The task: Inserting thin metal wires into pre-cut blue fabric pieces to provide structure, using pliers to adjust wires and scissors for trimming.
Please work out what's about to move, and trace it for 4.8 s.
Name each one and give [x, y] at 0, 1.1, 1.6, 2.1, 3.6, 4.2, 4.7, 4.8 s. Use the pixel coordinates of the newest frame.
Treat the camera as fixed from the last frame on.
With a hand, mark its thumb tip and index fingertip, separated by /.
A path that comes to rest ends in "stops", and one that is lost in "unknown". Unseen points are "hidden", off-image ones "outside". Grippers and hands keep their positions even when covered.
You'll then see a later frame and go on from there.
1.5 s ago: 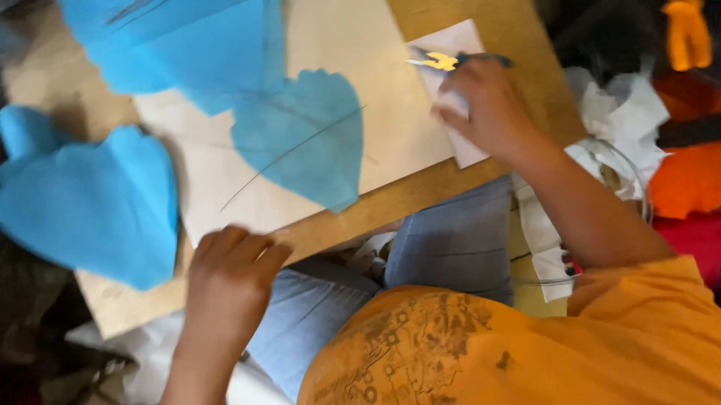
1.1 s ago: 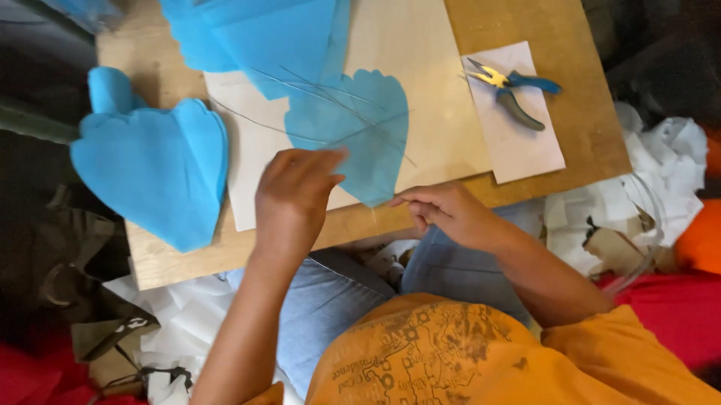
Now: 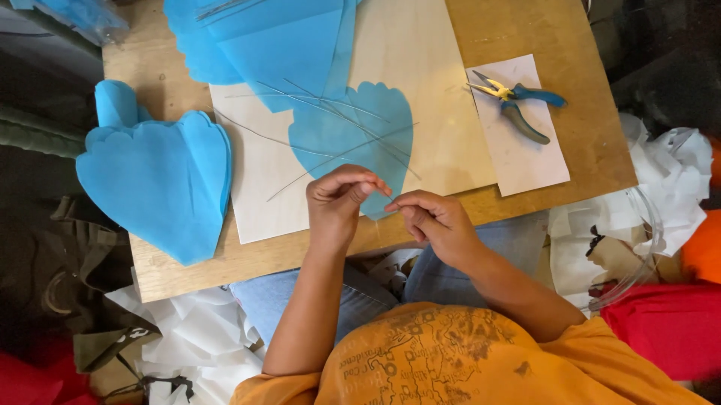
thin metal wire: [380, 194] [389, 191] [389, 186] [396, 191] [405, 186] [418, 201] stops
left hand: [375, 183]/[375, 179] [346, 173]/[343, 168] [365, 169]/[352, 164] [392, 183]/[376, 172] [397, 175]/[377, 171] [415, 190]/[408, 179] [412, 188]/[406, 177] [418, 190]/[413, 177]
right hand: [406, 208]/[393, 211] [441, 204]/[432, 208] [436, 217]/[426, 220] [429, 216]/[422, 218] [460, 220]/[448, 222] [461, 225]/[442, 213] [465, 223]/[448, 211] [466, 222]/[449, 212]

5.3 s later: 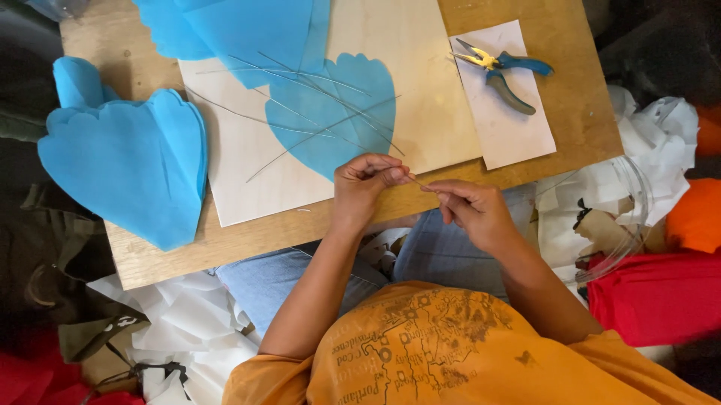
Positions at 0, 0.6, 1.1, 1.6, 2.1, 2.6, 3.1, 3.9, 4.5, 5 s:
thin metal wire: [400, 170] [471, 86] [463, 62] [462, 61] [461, 61] [465, 60] [465, 66] [475, 70] [479, 62] [477, 62]
thin metal wire: [338, 99] [338, 99] [338, 99] [338, 99] [338, 99] [338, 99] [338, 99] [338, 99] [305, 75] [297, 79]
thin metal wire: [291, 72] [291, 72] [291, 72] [291, 72] [291, 72] [264, 53] [293, 58] [327, 130] stops
left hand: [403, 170]/[400, 162] [270, 146]/[268, 132] [220, 115]/[235, 115] [257, 131]/[277, 121] [263, 85]/[288, 67] [241, 43]/[260, 49] [274, 31]/[274, 36] [272, 105]/[288, 101] [284, 65]/[290, 73] [283, 87]/[287, 77]
right hand: [443, 195]/[427, 189] [505, 155]/[495, 142] [493, 130]/[484, 119] [494, 128]/[485, 118] [496, 132]/[485, 122] [501, 136]/[493, 125] [500, 140]/[492, 129] [509, 140]/[500, 130] stops

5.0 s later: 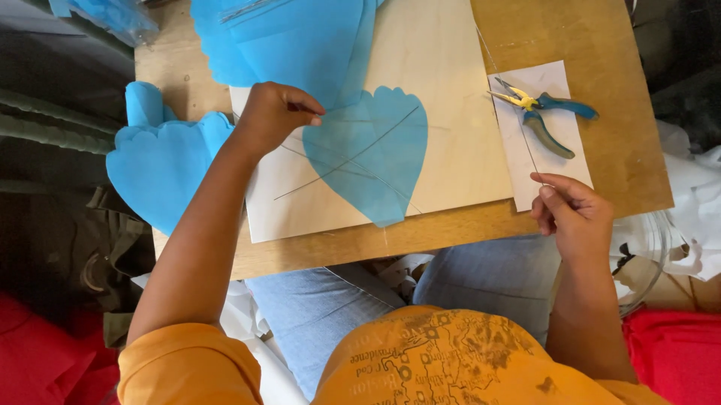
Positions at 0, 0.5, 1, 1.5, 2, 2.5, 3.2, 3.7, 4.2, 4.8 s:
thin metal wire: [513, 109] [513, 108] [516, 102] [466, 143] [434, 160] [430, 161] [423, 166] [425, 168] [426, 164] [419, 171]
thin metal wire: [332, 117] [319, 110] [346, 130] [443, 158] [431, 150] [429, 154] [420, 162] [423, 164] [426, 159] [420, 169]
left hand: [320, 122]/[324, 113] [318, 106]/[328, 93] [349, 125]/[354, 114] [470, 184]/[465, 174] [402, 142]/[408, 138] [371, 127]/[375, 125] [371, 128]/[378, 126] [372, 124]/[378, 123] [390, 136]/[384, 130] [381, 138]/[385, 132]
right hand: [544, 187]/[535, 176] [543, 188]/[534, 176] [546, 184]/[537, 172] [498, 193]/[493, 186] [504, 212]/[495, 208] [504, 213]/[498, 204] [495, 221]/[487, 219] [492, 223]/[486, 221] [496, 219]/[491, 212] [498, 229]/[487, 222]

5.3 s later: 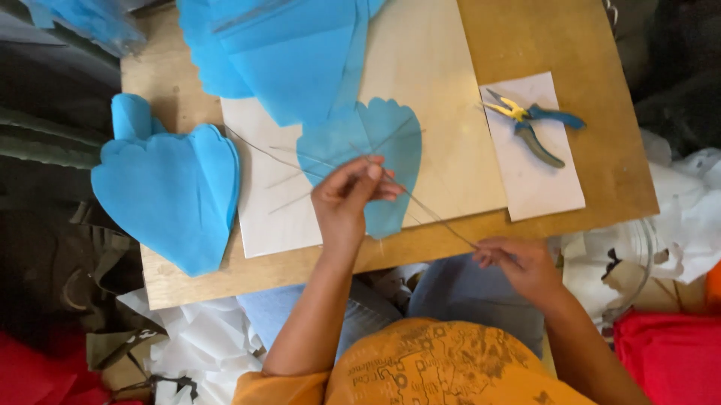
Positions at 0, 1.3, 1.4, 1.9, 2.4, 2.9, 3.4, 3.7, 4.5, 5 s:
thin metal wire: [411, 197] [414, 217] [414, 218] [416, 214] [414, 213] [414, 214] [405, 208] [408, 204] [412, 214] [402, 212]
thin metal wire: [411, 196] [415, 215] [415, 216] [416, 212] [414, 211] [414, 212] [405, 206] [408, 202] [412, 214] [402, 212]
left hand: [375, 167]/[379, 158] [379, 196]/[384, 187] [379, 195]/[384, 186] [383, 193]/[388, 185] [380, 193]/[386, 184] [380, 193]/[387, 184] [368, 184]/[373, 176] [374, 187]/[379, 176] [394, 193]/[397, 186] [383, 192]/[386, 182]
right hand: [489, 250]/[476, 245] [475, 251]/[464, 247] [479, 247]/[469, 245] [480, 250]/[469, 248] [478, 252]/[467, 250] [476, 254]/[467, 251] [473, 257]/[464, 253] [474, 238]/[470, 216] [420, 211]/[413, 215] [409, 208]/[400, 211]

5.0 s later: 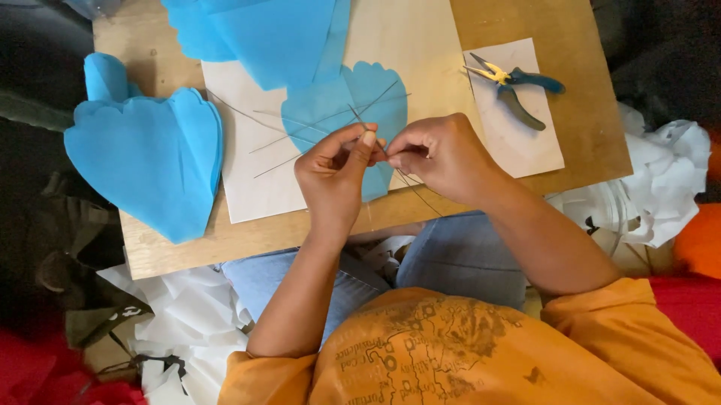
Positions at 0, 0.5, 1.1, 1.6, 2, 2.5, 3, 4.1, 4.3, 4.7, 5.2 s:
thin metal wire: [390, 158] [412, 138] [418, 129] [399, 128] [389, 115] [391, 116] [380, 114] [384, 108] [375, 116] [347, 91] [327, 101]
thin metal wire: [390, 158] [412, 138] [418, 129] [399, 125] [389, 112] [391, 115] [380, 112] [384, 107] [376, 106] [351, 89] [334, 97]
left hand: [371, 135]/[373, 125] [409, 148]/[410, 142] [426, 146]/[428, 138] [407, 139]/[409, 133] [405, 125]/[403, 119] [398, 123]/[399, 118] [387, 120]/[388, 113] [427, 144]/[429, 144] [423, 143]/[423, 141] [412, 141]/[409, 134] [406, 145]/[404, 140]
right hand: [397, 155]/[388, 157] [404, 119]/[402, 125] [412, 111]/[411, 114] [421, 109]/[406, 104] [422, 138]/[420, 134] [413, 139]/[409, 134] [404, 137]/[395, 134] [401, 118]/[396, 119] [451, 112]/[445, 114] [452, 173]/[446, 168] [443, 172]/[441, 163]

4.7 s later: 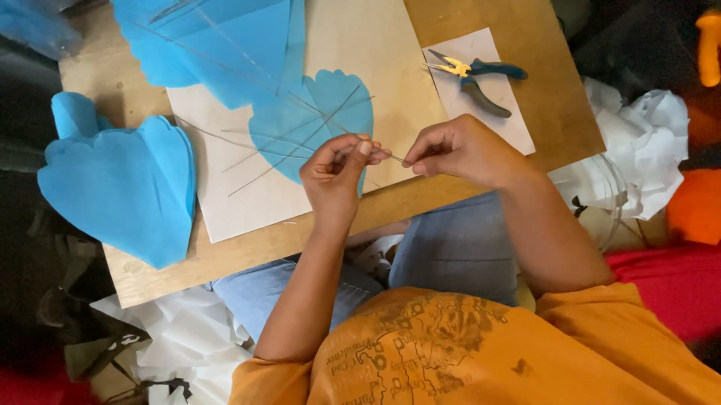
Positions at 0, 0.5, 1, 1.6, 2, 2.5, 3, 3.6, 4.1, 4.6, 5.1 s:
thin metal wire: [299, 104] [280, 115] [237, 161] [129, 225] [148, 205] [222, 251] [253, 196] [304, 92] [285, 98] [298, 100] [300, 104]
thin metal wire: [302, 101] [286, 111] [240, 155] [133, 222] [147, 204] [222, 251] [253, 196] [304, 92] [285, 98] [298, 100] [300, 104]
left hand: [368, 144]/[365, 138] [363, 149]/[361, 145] [315, 177]/[315, 173] [247, 220]/[245, 218] [246, 213]/[247, 210] [317, 265]/[306, 256] [316, 269]/[312, 271] [275, 142]/[241, 87] [276, 95]/[288, 73] [314, 122]/[315, 108] [324, 137]/[326, 127]
right hand: [414, 172]/[407, 166] [405, 172]/[401, 163] [355, 184]/[352, 183] [300, 216]/[298, 212] [295, 213]/[297, 211] [336, 226]/[336, 222] [344, 199]/[348, 205] [381, 172]/[377, 169] [375, 185]/[374, 185] [376, 177]/[375, 178] [379, 190]/[374, 192]

